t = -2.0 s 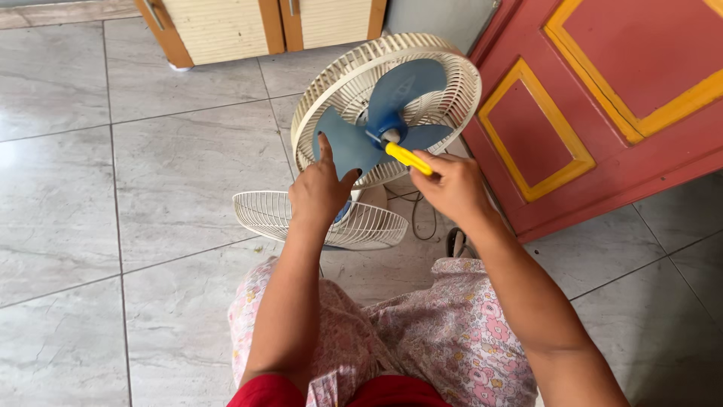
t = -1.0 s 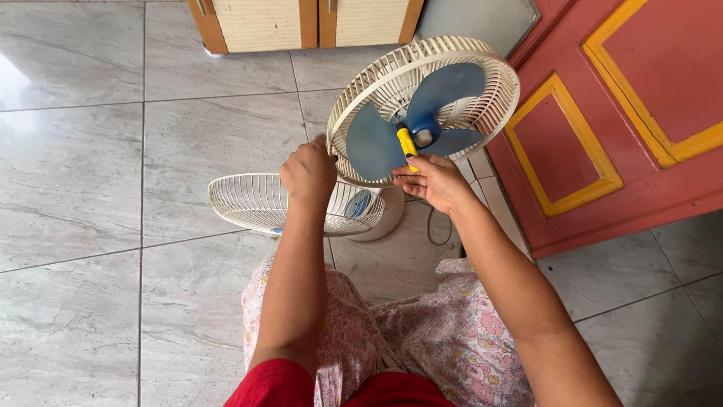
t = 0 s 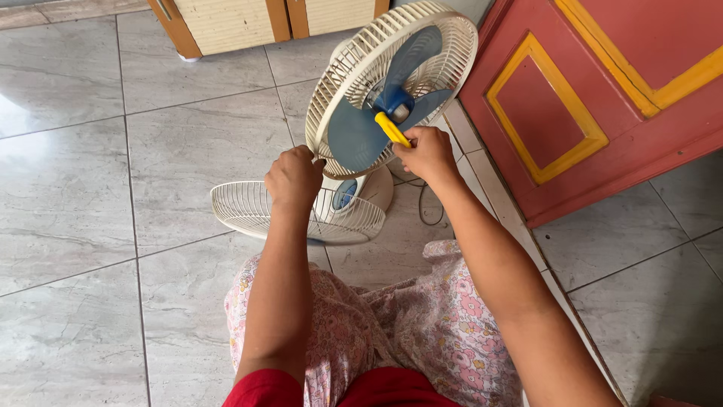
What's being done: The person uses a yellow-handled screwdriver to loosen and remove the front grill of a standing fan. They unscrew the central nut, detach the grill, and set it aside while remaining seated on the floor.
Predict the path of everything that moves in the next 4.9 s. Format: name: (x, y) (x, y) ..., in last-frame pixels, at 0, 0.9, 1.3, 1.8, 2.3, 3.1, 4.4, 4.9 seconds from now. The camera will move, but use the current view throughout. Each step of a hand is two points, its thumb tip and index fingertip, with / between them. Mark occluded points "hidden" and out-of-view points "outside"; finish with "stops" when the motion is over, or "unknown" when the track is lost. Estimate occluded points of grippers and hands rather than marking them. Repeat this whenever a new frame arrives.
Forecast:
yellow-handled screwdriver: (389, 127) (384, 120) (382, 117) (384, 121) (381, 117) (381, 126) (379, 114) (379, 119)
white wire front fan grill: (298, 214) (300, 212) (307, 207) (302, 216) (310, 218) stops
left hand: (323, 162)/(309, 159) (317, 159)/(304, 162) (320, 161)/(306, 158) (321, 165)/(305, 160) (326, 172)/(309, 173) (328, 177)/(306, 176) (331, 177)/(307, 166) (334, 178)/(310, 182)
right hand: (395, 146)/(401, 141) (401, 124)/(398, 127) (392, 135)/(402, 113) (407, 123)/(396, 137) (391, 135)/(394, 114) (385, 151)/(393, 126) (391, 133)/(382, 116) (388, 135)/(388, 113)

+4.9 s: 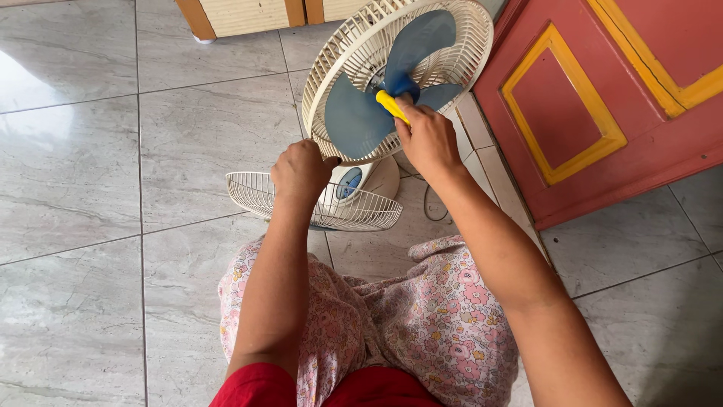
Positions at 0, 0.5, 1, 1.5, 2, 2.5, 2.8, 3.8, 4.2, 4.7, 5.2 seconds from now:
yellow-handled screwdriver: (389, 103) (389, 105) (391, 106) (389, 105) (384, 103) (398, 100) (459, 99) (443, 97) (447, 108) (427, 115) (430, 117)
white fan with blue blades: (402, 89) (402, 89) (403, 89) (401, 90) (398, 90) (401, 94) (401, 94) (398, 97) (394, 97) (384, 97) (388, 99)
left hand: (339, 162)/(315, 165) (340, 163)/(313, 163) (340, 163)/(313, 160) (341, 165)/(313, 162) (339, 167)/(309, 156) (337, 166)/(311, 154) (337, 163)/(321, 157) (343, 162)/(319, 141) (348, 165)/(316, 135) (351, 167)/(316, 134) (351, 165)/(310, 137)
right hand: (397, 120)/(397, 97) (393, 115)/(412, 92) (387, 124)/(406, 97) (396, 112)/(403, 95) (390, 105)/(401, 96) (407, 113)/(403, 94) (484, 86)/(489, 80) (452, 97)/(463, 86) (452, 110)/(463, 99) (434, 126)/(433, 106) (437, 129)/(436, 109)

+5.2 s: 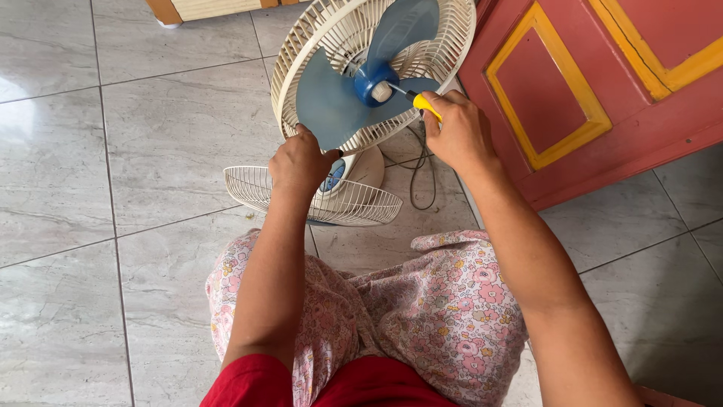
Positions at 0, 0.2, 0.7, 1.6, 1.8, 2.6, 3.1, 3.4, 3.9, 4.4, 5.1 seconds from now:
yellow-handled screwdriver: (420, 102) (420, 102) (418, 101) (419, 98) (414, 101) (408, 110) (411, 100) (423, 97) (416, 107) (431, 93) (367, 133)
white wire front fan grill: (313, 198) (312, 197) (312, 196) (315, 205) (314, 205) (320, 201) (318, 203) (324, 204) (333, 200) (329, 199) (322, 200)
white fan with blue blades: (376, 84) (376, 84) (375, 81) (381, 77) (382, 78) (381, 82) (379, 76) (381, 76) (378, 82) (375, 79) (360, 86)
left hand: (341, 155)/(296, 126) (341, 156)/(294, 124) (341, 156)/(294, 122) (341, 165)/(299, 124) (341, 165)/(298, 125) (347, 162)/(300, 123) (345, 164)/(308, 122) (351, 165)/(317, 121) (362, 166)/(332, 117) (357, 162)/(328, 115) (348, 163)/(318, 115)
right hand: (427, 114)/(426, 94) (427, 113)/(425, 93) (426, 115)/(424, 92) (423, 113)/(427, 92) (421, 116)/(423, 96) (413, 123)/(418, 104) (418, 116)/(421, 98) (428, 108)/(432, 89) (420, 117)/(424, 101) (436, 107)/(443, 84) (377, 147)/(373, 125)

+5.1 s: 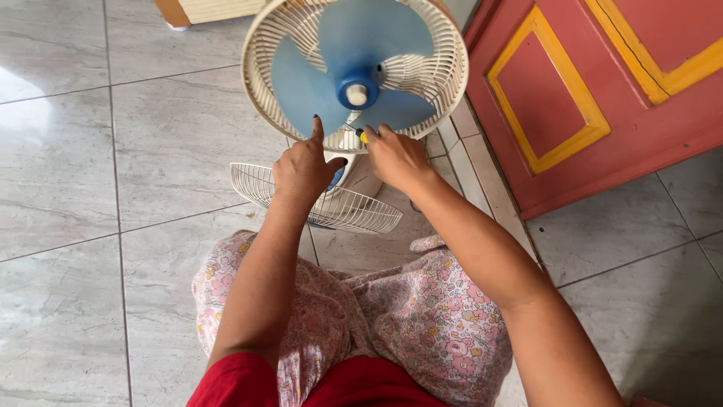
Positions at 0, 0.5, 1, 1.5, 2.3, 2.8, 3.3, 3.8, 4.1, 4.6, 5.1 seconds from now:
yellow-handled screwdriver: (364, 136) (392, 124) (404, 135) (388, 159) (397, 160) (396, 133) (419, 118) (391, 151) (408, 134) (424, 111) (415, 134)
white wire front fan grill: (316, 201) (304, 208) (289, 204) (262, 214) (277, 212) (271, 212) (287, 199) (289, 203) (285, 198) (289, 205) (284, 199)
white fan with blue blades: (357, 88) (364, 90) (367, 95) (377, 97) (370, 99) (365, 97) (379, 95) (369, 90) (370, 93) stops
left hand: (344, 165)/(315, 116) (333, 168)/(304, 126) (310, 160)/(283, 136) (292, 165)/(264, 143) (299, 167)/(273, 145) (300, 164)/(274, 143) (314, 156)/(288, 130) (310, 159)/(276, 128) (306, 156)/(275, 127) (307, 155)/(276, 123) (305, 154)/(271, 122)
right hand: (373, 149)/(370, 127) (401, 136)/(403, 116) (401, 156)/(418, 128) (391, 176)/(398, 150) (403, 174)/(405, 144) (401, 154)/(405, 117) (419, 140)/(428, 106) (396, 167)/(397, 140) (409, 150)/(412, 123) (426, 130)/(431, 97) (419, 146)/(418, 118)

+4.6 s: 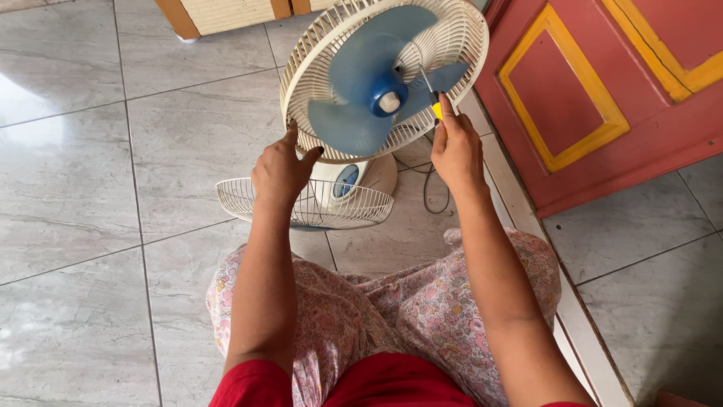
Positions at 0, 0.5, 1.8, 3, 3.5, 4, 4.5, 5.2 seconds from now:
yellow-handled screwdriver: (436, 107) (427, 130) (428, 130) (424, 132) (435, 114) (405, 143) (439, 105) (432, 125)
right hand: (438, 126)/(443, 94) (432, 143)/(430, 115) (433, 140)/(428, 113) (426, 140)/(425, 115) (431, 132)/(439, 104) (409, 155)/(407, 130) (440, 123)/(443, 89) (438, 137)/(434, 111)

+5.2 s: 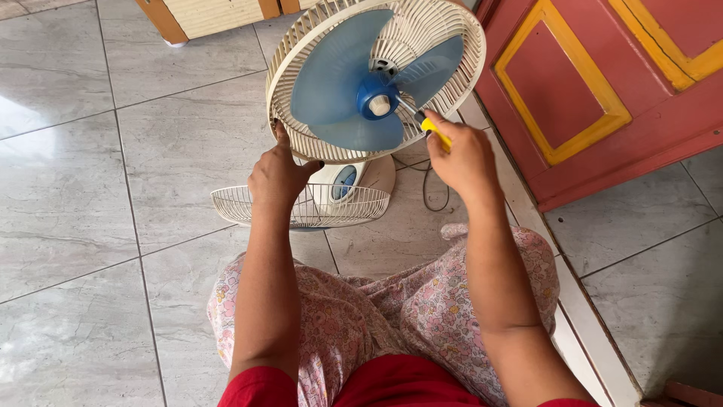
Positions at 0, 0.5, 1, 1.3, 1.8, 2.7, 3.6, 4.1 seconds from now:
yellow-handled screwdriver: (427, 124) (428, 104) (395, 157) (416, 135) (427, 113) (428, 104) (482, 112) (530, 97)
white wire front fan grill: (300, 207) (299, 207) (300, 208) (297, 209) (309, 206) (310, 207) (362, 184) (393, 126)
left hand: (323, 168)/(275, 127) (323, 167)/(278, 123) (322, 169)/(277, 124) (321, 171)/(277, 124) (331, 171)/(289, 124) (335, 172)/(293, 125) (297, 117)/(294, 117) (265, 103)/(296, 111)
right hand: (433, 137)/(429, 110) (428, 121)/(432, 91) (398, 167)/(397, 145) (420, 146)/(416, 123) (427, 130)/(436, 100) (428, 121)/(433, 87) (467, 120)/(464, 125) (510, 116)/(509, 105)

